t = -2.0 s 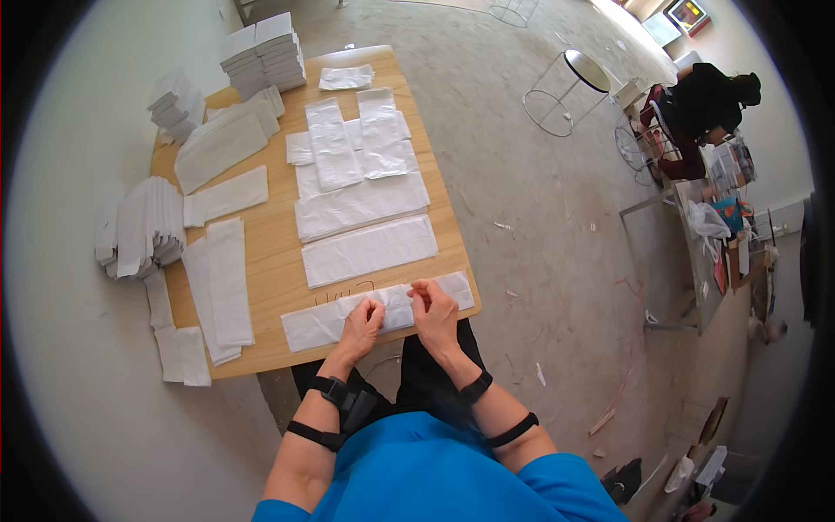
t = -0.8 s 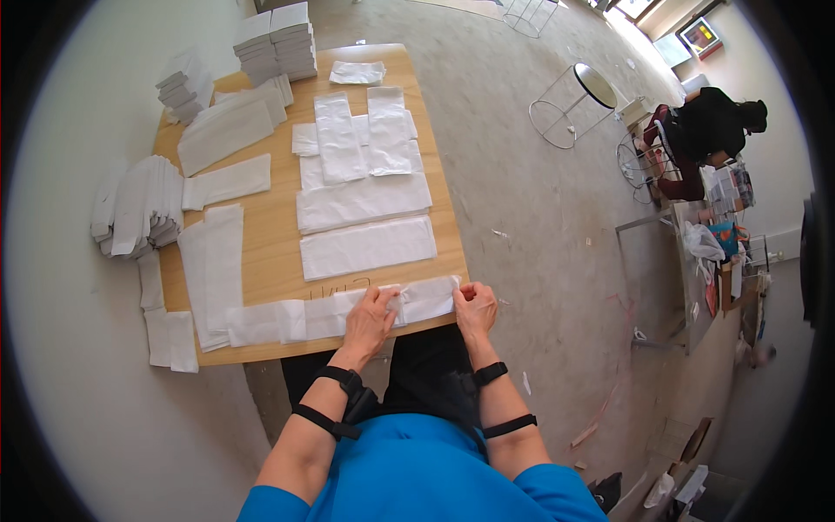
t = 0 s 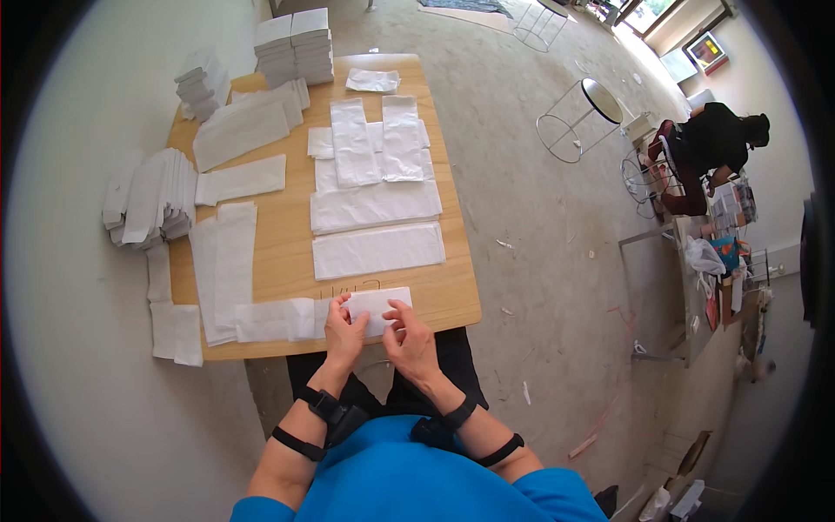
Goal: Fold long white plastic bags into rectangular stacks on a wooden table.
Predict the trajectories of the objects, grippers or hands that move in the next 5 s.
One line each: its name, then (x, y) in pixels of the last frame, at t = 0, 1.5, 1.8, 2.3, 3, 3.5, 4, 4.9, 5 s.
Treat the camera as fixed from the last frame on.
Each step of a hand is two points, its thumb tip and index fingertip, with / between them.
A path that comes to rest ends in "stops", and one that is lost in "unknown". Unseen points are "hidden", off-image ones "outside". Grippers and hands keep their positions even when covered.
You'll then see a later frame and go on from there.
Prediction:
folded white plastic bag bundle: (359, 313) (363, 311) (354, 312) (343, 312) (387, 309) stops
left hand: (366, 311)/(350, 294) (372, 308)/(370, 304) (329, 311)/(319, 300) (256, 326)/(255, 333) (366, 346)/(343, 307) (363, 350)/(350, 313) (361, 350)/(345, 312) (354, 350)/(336, 314) (354, 351)/(336, 314)
right hand: (387, 324)/(393, 303) (423, 292)/(417, 297) (460, 303)/(453, 305) (412, 340)/(411, 334) (452, 294)/(445, 294) (456, 294)/(452, 295) (452, 299)/(456, 297) (449, 298)/(463, 294) (452, 297)/(465, 294)

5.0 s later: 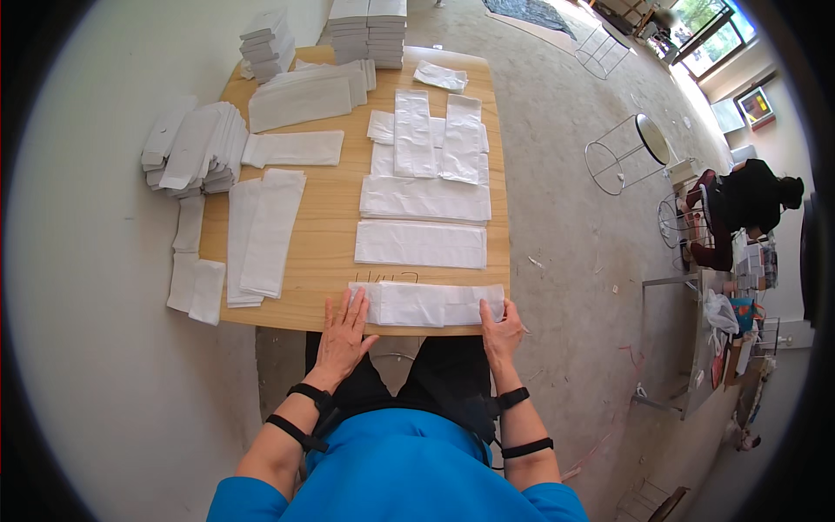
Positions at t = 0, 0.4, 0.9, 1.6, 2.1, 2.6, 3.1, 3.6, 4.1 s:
left hand: (375, 339)/(364, 300) (375, 341)/(370, 301) (372, 342)/(371, 302) (370, 307)/(364, 303) (353, 291)/(354, 294) (377, 304)/(375, 302) stops
right hand: (481, 304)/(494, 303) (428, 310)/(427, 300) (410, 310)/(407, 301) (397, 301)/(391, 298) (396, 295)/(393, 298) (430, 295)/(429, 299) (441, 293)/(440, 300) (458, 299)/(462, 304) (441, 306)/(446, 311)

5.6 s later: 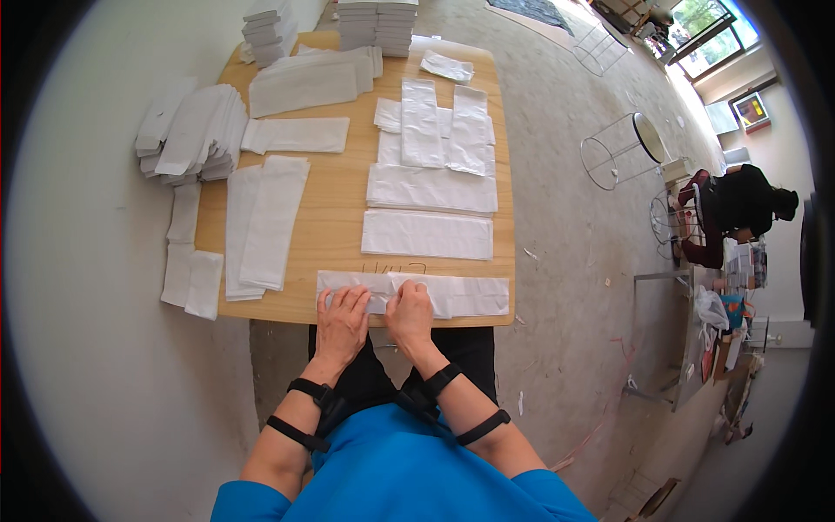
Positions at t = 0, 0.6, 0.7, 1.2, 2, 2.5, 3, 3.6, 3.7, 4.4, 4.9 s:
left hand: (366, 315)/(367, 295) (409, 314)/(413, 302) (417, 314)/(420, 304) (426, 310)/(425, 301) (429, 306)/(429, 302) (426, 308)/(435, 296) (370, 278)/(374, 273) (322, 285)/(310, 276) (323, 285)/(306, 278) (323, 289)/(315, 295) (326, 284)/(314, 283)
right hand: (394, 297)/(402, 294) (494, 297)/(494, 301) (498, 297)/(497, 302) (507, 301)/(507, 305) (505, 302)/(505, 305) (502, 299)/(501, 300) (453, 294)/(456, 294) (414, 296)/(413, 293) (410, 297)/(407, 292) (416, 297)/(414, 292) (419, 301)/(416, 296)

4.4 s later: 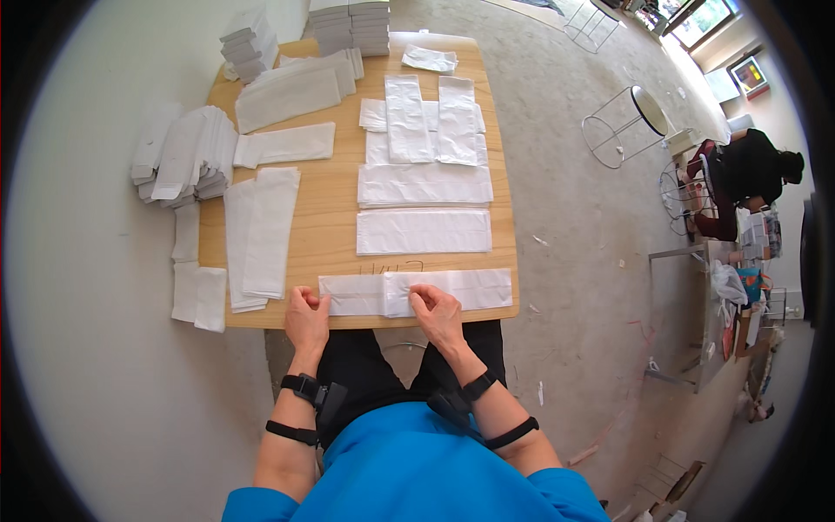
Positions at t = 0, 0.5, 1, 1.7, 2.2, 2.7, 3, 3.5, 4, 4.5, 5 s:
folded white plastic bag bundle: (415, 292) (418, 292) (422, 290) (438, 291) (441, 291) (440, 292) (438, 292) (438, 290) (450, 290) stops
long white plastic bag: (424, 230) (424, 230) (424, 230) (424, 230) (424, 230) (424, 230) (424, 230) (424, 230) (431, 233) (431, 232) (373, 302)
left hand: (323, 294)/(315, 300) (323, 289)/(312, 289) (339, 298)/(333, 304) (384, 299)/(384, 295) (388, 300)/(387, 293) (393, 318)/(401, 266) (396, 312)/(393, 276) (377, 286)/(385, 285) (379, 291)/(384, 288) (378, 224)/(372, 223) (300, 291)/(304, 287)
right hand: (414, 294)/(414, 290) (415, 299)/(413, 294) (418, 319)/(418, 314) (443, 283)/(444, 288) (447, 286)/(453, 286) (438, 316)/(434, 267) (436, 307)/(439, 269) (465, 274)/(458, 274) (393, 240)/(401, 240) (399, 244)/(393, 251) (442, 301)/(436, 298)

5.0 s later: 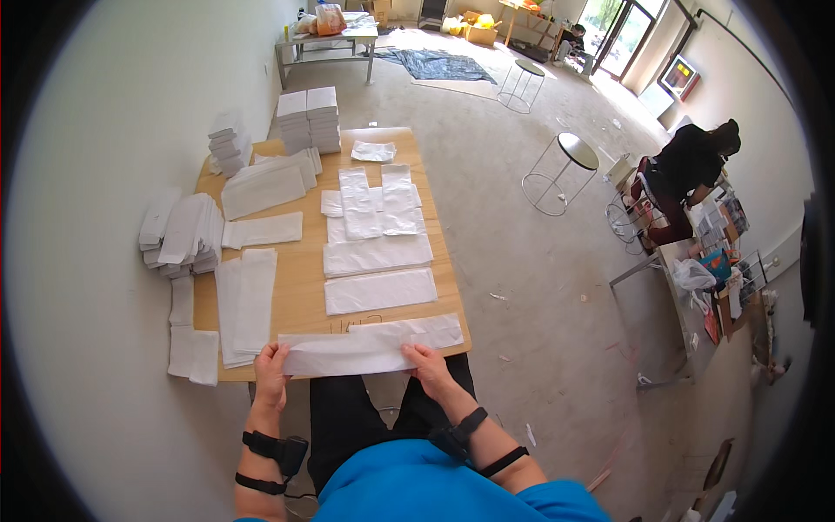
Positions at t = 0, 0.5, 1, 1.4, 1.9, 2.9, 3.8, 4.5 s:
left hand: (284, 345)/(287, 343) (287, 362)/(289, 359) (292, 342)/(293, 343) (298, 344)/(297, 346) (365, 342)/(362, 339) (397, 343)/(393, 346) (392, 340)/(387, 346) (388, 335)/(386, 346)
right hand: (403, 346)/(398, 346) (405, 355)/(402, 356) (403, 339)/(409, 339) (403, 339)/(411, 340) (405, 340)/(413, 342) (398, 344)/(404, 346) (414, 336)/(424, 335) (406, 350)/(409, 352)

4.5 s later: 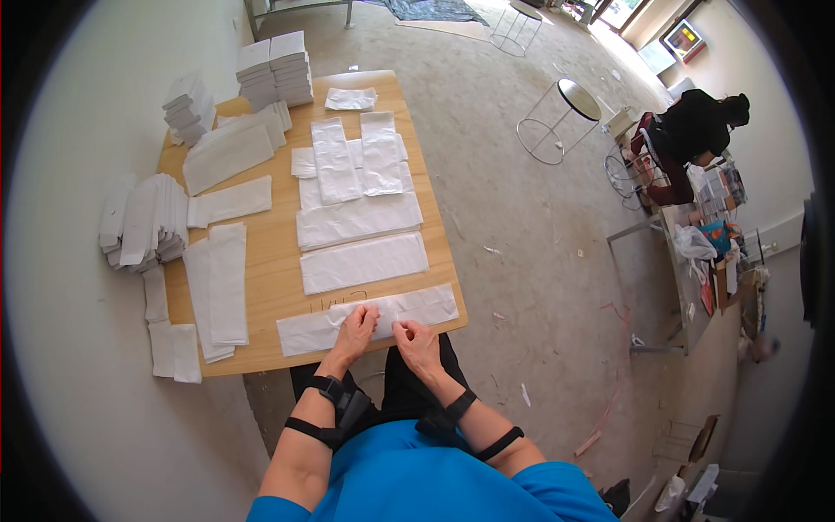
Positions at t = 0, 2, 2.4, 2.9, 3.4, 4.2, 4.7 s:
folded white plastic bag bundle: (394, 312) (395, 311) (397, 309) (391, 310) (395, 310) (400, 310) (371, 316)
long white plastic bag: (335, 328) (335, 326) (336, 326) (333, 326) (335, 327) (339, 326) (303, 329)
left hand: (377, 309)/(375, 320) (371, 309)/(369, 314) (386, 313)/(374, 314) (371, 311)/(367, 314) (377, 304)/(370, 314) (374, 312)/(368, 310) (235, 331)/(231, 325)
right hand: (396, 326)/(400, 325) (397, 321)/(405, 303) (387, 315)/(392, 305) (401, 309)/(410, 297) (387, 318)/(386, 302) (400, 314)/(399, 299) (392, 311)/(398, 299)

